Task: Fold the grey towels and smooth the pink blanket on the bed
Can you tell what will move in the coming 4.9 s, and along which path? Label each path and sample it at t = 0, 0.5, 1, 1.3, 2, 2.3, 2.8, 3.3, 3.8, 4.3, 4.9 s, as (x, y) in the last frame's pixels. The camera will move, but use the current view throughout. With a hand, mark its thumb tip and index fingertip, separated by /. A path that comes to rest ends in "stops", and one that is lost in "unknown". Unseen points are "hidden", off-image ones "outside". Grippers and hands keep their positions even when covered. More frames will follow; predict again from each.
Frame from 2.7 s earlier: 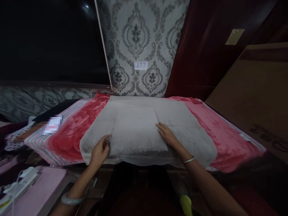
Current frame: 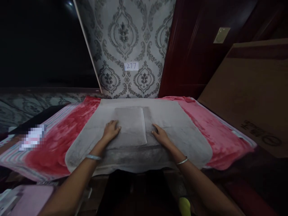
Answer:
left hand: (120, 127)/(118, 120) (114, 132)/(111, 125) (120, 149)/(121, 140) (121, 155)/(132, 147) (122, 157)/(131, 148) (114, 154)/(123, 146) (120, 155)/(127, 147) (122, 156)/(125, 151) (125, 160)/(128, 152) (121, 150)/(129, 143) (127, 152)/(135, 144)
right hand: (152, 132)/(151, 124) (154, 131)/(152, 123) (154, 128)/(152, 124) (144, 118)/(144, 112) (144, 116)/(141, 111) (142, 116)/(141, 112) (139, 128)/(137, 123) (145, 148)/(134, 144) (146, 151)/(135, 146) (147, 146)/(134, 141) (142, 153)/(133, 144)

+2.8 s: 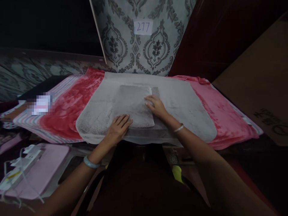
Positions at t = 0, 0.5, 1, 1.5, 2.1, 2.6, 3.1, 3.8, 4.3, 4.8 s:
left hand: (125, 127)/(133, 121) (128, 128)/(131, 124) (130, 131)/(133, 125) (126, 123)/(135, 117) (132, 125)/(141, 119) (132, 125)/(140, 121) (132, 126)/(140, 121) (132, 126)/(140, 121) (135, 125)/(141, 119) (136, 123)/(142, 117)
right hand: (145, 104)/(143, 99) (150, 123)/(140, 118) (150, 126)/(140, 121) (151, 122)/(140, 116) (147, 127)/(139, 119) (149, 93)/(147, 87) (145, 92)/(146, 88) (144, 91)/(144, 87) (145, 88)/(145, 86) (148, 87)/(150, 84)

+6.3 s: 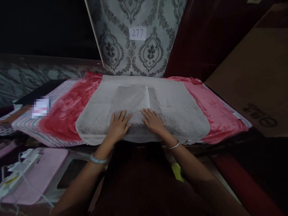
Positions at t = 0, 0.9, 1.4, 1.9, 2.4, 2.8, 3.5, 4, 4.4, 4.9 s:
left hand: (130, 124)/(132, 114) (132, 120)/(133, 112) (134, 121)/(134, 113) (138, 116)/(139, 108) (139, 115)/(139, 108) (130, 101)/(131, 97) (129, 95)/(126, 90) (131, 112)/(130, 105) (124, 117)/(125, 109) (130, 126)/(135, 120)
right hand: (142, 119)/(140, 111) (139, 113)/(135, 108) (144, 98)/(144, 93) (137, 93)/(138, 89) (135, 95)/(137, 90) (135, 96)/(138, 91) (135, 96)/(139, 91) (134, 114)/(137, 106) (149, 117)/(146, 111) (152, 127)/(147, 116)

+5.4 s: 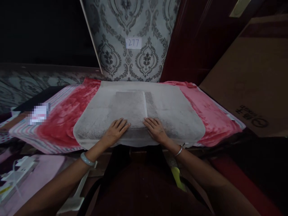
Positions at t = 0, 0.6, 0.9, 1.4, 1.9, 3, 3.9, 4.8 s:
folded grey towel: (133, 110) (132, 108) (131, 104) (138, 108) (135, 115) stops
left hand: (121, 130)/(130, 125) (107, 125)/(115, 120) (103, 106)/(106, 103) (98, 50)/(97, 50) (127, 108)/(127, 102) (137, 101)/(136, 96) (144, 101)/(144, 97) (112, 120)/(109, 114)
right hand: (149, 129)/(141, 122) (149, 121)/(142, 118) (156, 105)/(150, 101) (157, 52)/(158, 59) (139, 109)/(139, 102) (135, 124)/(133, 116) (136, 127)/(134, 117) (162, 124)/(162, 117)

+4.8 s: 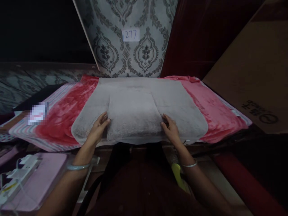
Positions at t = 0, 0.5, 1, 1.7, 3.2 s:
left hand: (110, 119)/(107, 112) (114, 127)/(111, 126) (124, 129)/(125, 129) (129, 129)/(127, 126) (106, 129)/(104, 127)
right hand: (162, 122)/(162, 114) (160, 123)/(161, 117) (161, 127)/(161, 129) (149, 127)/(149, 127) (147, 130)/(149, 127)

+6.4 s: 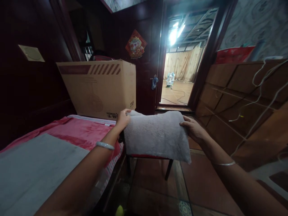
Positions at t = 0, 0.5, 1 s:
left hand: (128, 116)/(131, 111) (127, 114)/(130, 113) (145, 132)/(144, 118)
right hand: (179, 125)/(174, 116) (183, 121)/(177, 114) (166, 132)/(165, 117)

